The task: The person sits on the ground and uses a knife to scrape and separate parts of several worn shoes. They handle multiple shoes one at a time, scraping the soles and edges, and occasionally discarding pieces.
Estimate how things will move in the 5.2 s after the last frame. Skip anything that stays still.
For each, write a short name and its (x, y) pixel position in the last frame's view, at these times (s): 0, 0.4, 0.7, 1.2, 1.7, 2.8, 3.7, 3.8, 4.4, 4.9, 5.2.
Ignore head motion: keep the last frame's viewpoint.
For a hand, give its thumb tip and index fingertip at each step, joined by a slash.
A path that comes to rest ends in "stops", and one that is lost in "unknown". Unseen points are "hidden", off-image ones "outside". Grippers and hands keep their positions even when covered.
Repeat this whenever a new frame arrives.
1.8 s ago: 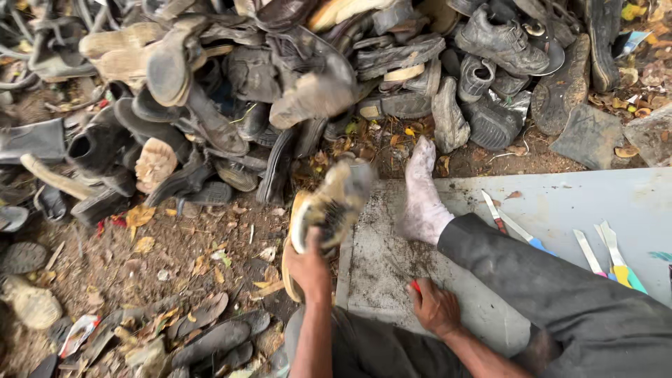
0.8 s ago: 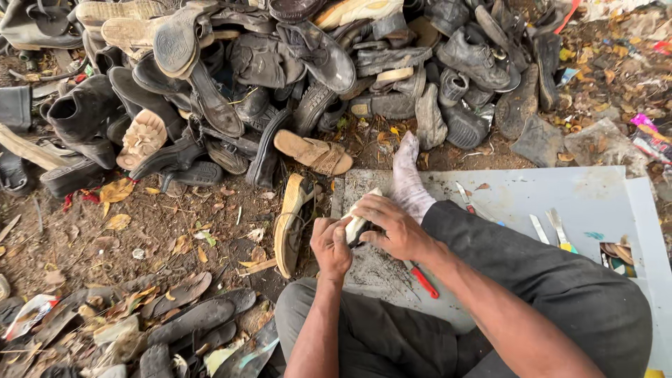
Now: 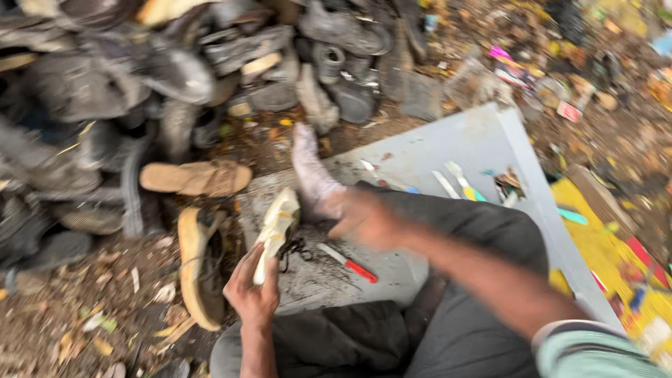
tan and grey sneaker with black laces: (278, 226) (289, 220) (299, 210) (308, 213) (267, 233) (244, 246) (239, 252) (244, 250) (257, 253) (258, 254) (262, 258)
red-handled screwdriver: hidden hidden hidden hidden hidden (547, 235) (301, 297) (302, 300) (282, 317) (285, 285) (301, 292)
left hand: (271, 259)/(259, 247) (272, 265)/(266, 246) (291, 254)/(282, 236) (321, 246)/(307, 228) (250, 272)/(232, 259) (202, 269)/(190, 257) (203, 276)/(214, 273) (208, 275)/(218, 272) (221, 270)/(227, 273) (243, 269)/(232, 255) (242, 274)/(229, 262)
right hand: (339, 234)/(330, 205) (279, 270)/(267, 249) (304, 256)/(295, 232) (311, 218)/(316, 227) (361, 299)/(355, 271) (454, 229)/(455, 225) (310, 285)/(302, 304) (310, 286)/(303, 306) (297, 305)/(285, 322) (293, 274)/(284, 289) (306, 283)/(321, 304)

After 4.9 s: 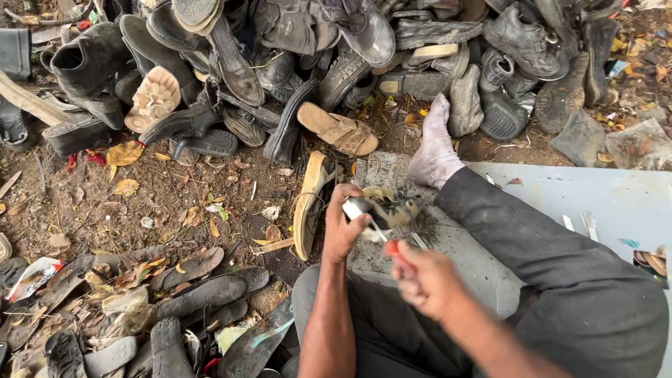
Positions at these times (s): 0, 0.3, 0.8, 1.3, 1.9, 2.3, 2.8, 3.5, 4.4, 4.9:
tan and grey sneaker with black laces: (383, 210) (386, 214) (403, 212) (426, 208) (387, 193) (391, 197) (370, 191) (390, 202) (383, 196) (406, 206)
white honeycomb shoe sole: hidden hidden hidden hidden hidden hidden hidden (370, 163) (382, 154) (376, 157)
red-handled screwdriver: (392, 248) (402, 261) (408, 242) (446, 201) (646, 265) hidden hidden hidden hidden hidden
left hand: (367, 216)/(359, 200) (365, 220)/(356, 204) (405, 235)/(386, 200) (420, 243)/(428, 197) (366, 191)/(355, 173) (374, 200)/(362, 179) (356, 202)/(350, 180) (349, 127)/(337, 147) (362, 136)/(357, 145) (353, 123)/(352, 144)
right hand: (404, 242)/(389, 250) (412, 256)/(414, 281) (408, 249)/(411, 257) (449, 215)/(433, 204) (617, 281)/(631, 271) (596, 277)/(594, 256) (361, 203)/(380, 192) (410, 229)/(414, 222) (389, 235)/(408, 179) (416, 220)/(427, 166)

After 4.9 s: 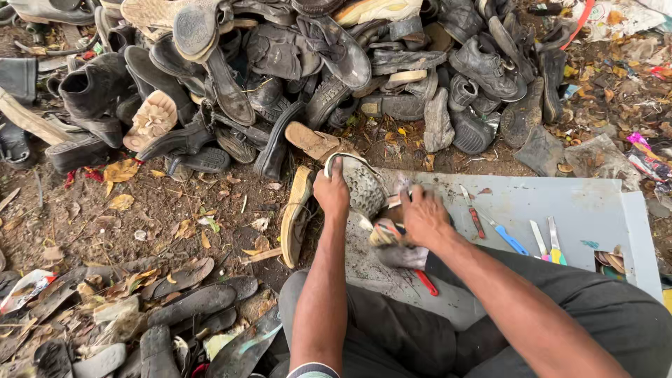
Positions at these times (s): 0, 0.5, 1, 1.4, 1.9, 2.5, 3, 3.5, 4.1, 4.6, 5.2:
tan and grey sneaker with black laces: (391, 231) (375, 242) (393, 296) (426, 249) (389, 179) outside hidden hidden hidden hidden hidden
white honeycomb shoe sole: (361, 187) (346, 172) (353, 172) (339, 187) (338, 224) (351, 222) (361, 245) hidden hidden hidden hidden
beige lace-up shoe with yellowish sole: (298, 216) (298, 216) (298, 216) (298, 216) (298, 216) (298, 216) (298, 216) (298, 216) (300, 207) (326, 221) (351, 217)
red-handled knife: (424, 280) (424, 280) (424, 280) (424, 280) (424, 280) (424, 280) (424, 280) (424, 280) (424, 280) (424, 280) (430, 264)
left hand: (340, 158)/(339, 176) (340, 170)/(339, 187) (341, 152)/(339, 177) (330, 177)/(326, 182) (326, 218)/(320, 215) (336, 215)/(327, 209) (338, 230)/(342, 230) (55, 170)/(58, 192) (287, 229)/(279, 231) (353, 229)/(354, 228) (343, 223)/(329, 220)
right hand: (400, 244)/(408, 194) (371, 227)/(383, 201) (407, 306)/(415, 292) (421, 272)/(438, 249) (383, 199)/(412, 163) outside/(150, 360) (459, 245)/(447, 233) (439, 267)/(433, 256) (419, 292)/(419, 279) (415, 287)/(415, 272) (436, 279)/(438, 275)

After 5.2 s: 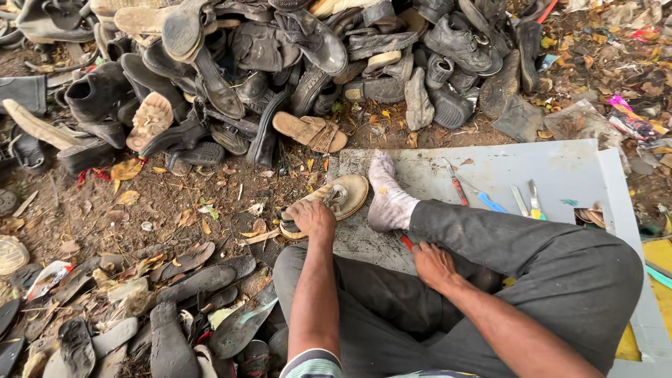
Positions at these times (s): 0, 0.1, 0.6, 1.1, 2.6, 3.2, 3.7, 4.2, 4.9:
beige lace-up shoe with yellowish sole: (331, 202) (332, 202) (340, 196) (380, 201) (380, 206) (380, 202) (379, 209) (382, 207) (385, 212)
red-handled knife: (406, 242) (408, 244) (400, 247) (421, 225) (385, 220) (388, 228) (382, 238) (381, 252) (396, 255)
left hand: (326, 209)/(314, 207) (322, 215)/(310, 211) (337, 208)/(329, 212) (368, 202)/(361, 205) (369, 228)/(371, 226) (361, 214)/(359, 211) (365, 216)/(365, 215) (369, 214)/(369, 217) (373, 229)/(370, 221)
right hand: (417, 256)/(419, 252) (421, 255)/(420, 251) (414, 267)/(419, 266) (418, 246)/(417, 249) (392, 238)/(392, 237) (394, 249)/(397, 251) (384, 246)/(386, 246) (381, 262)/(382, 261) (398, 267)/(393, 272)

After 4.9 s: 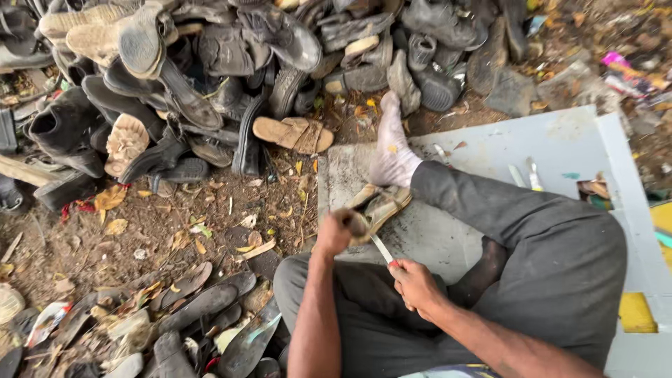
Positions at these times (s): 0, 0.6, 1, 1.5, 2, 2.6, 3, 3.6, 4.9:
beige lace-up shoe with yellowish sole: (373, 210) (362, 175) (359, 179) (361, 179) (362, 182) (364, 183) (368, 184) (366, 187) (354, 210)
red-handled knife: (388, 258) (427, 228) (427, 219) (408, 212) (407, 236) (401, 222) (397, 228) hidden (392, 217)
left hand: (362, 228)/(359, 219) (401, 209)/(399, 207) (401, 208)/(403, 205) (389, 200)/(384, 199) (395, 202)/(393, 196) (395, 200)/(394, 194) (384, 191)/(380, 185) (379, 180)/(379, 175) (372, 198)/(371, 202)
right hand: (393, 265)/(389, 270) (430, 239)/(422, 242) (433, 231)/(424, 233) (416, 221)/(418, 228) (408, 230)/(411, 234) (403, 236)/(404, 237) (395, 237)/(393, 240) (383, 233)/(377, 239) (393, 228)/(395, 228)

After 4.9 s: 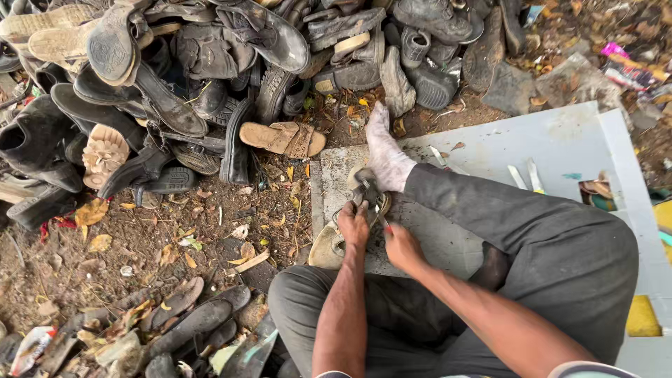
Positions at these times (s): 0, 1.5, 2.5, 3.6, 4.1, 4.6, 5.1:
beige lace-up shoe with yellowish sole: (346, 218) (344, 217) (350, 221) (357, 217) (351, 222) (357, 216) (361, 192)
red-handled knife: (385, 225) (377, 239) (389, 235) (379, 227) (381, 259) (400, 273) (418, 242)
left hand: (364, 205)/(363, 210) (349, 203)/(347, 208) (372, 215)/(359, 219) (359, 209)/(358, 218) (338, 208)/(341, 209) (383, 239)/(357, 243) (388, 206)/(383, 223)
right hand: (387, 236)/(389, 236) (377, 242)/(380, 248) (393, 247)/(392, 253) (381, 231)/(384, 235) (384, 262)/(388, 268) (402, 279)/(406, 281) (424, 253)/(423, 256)

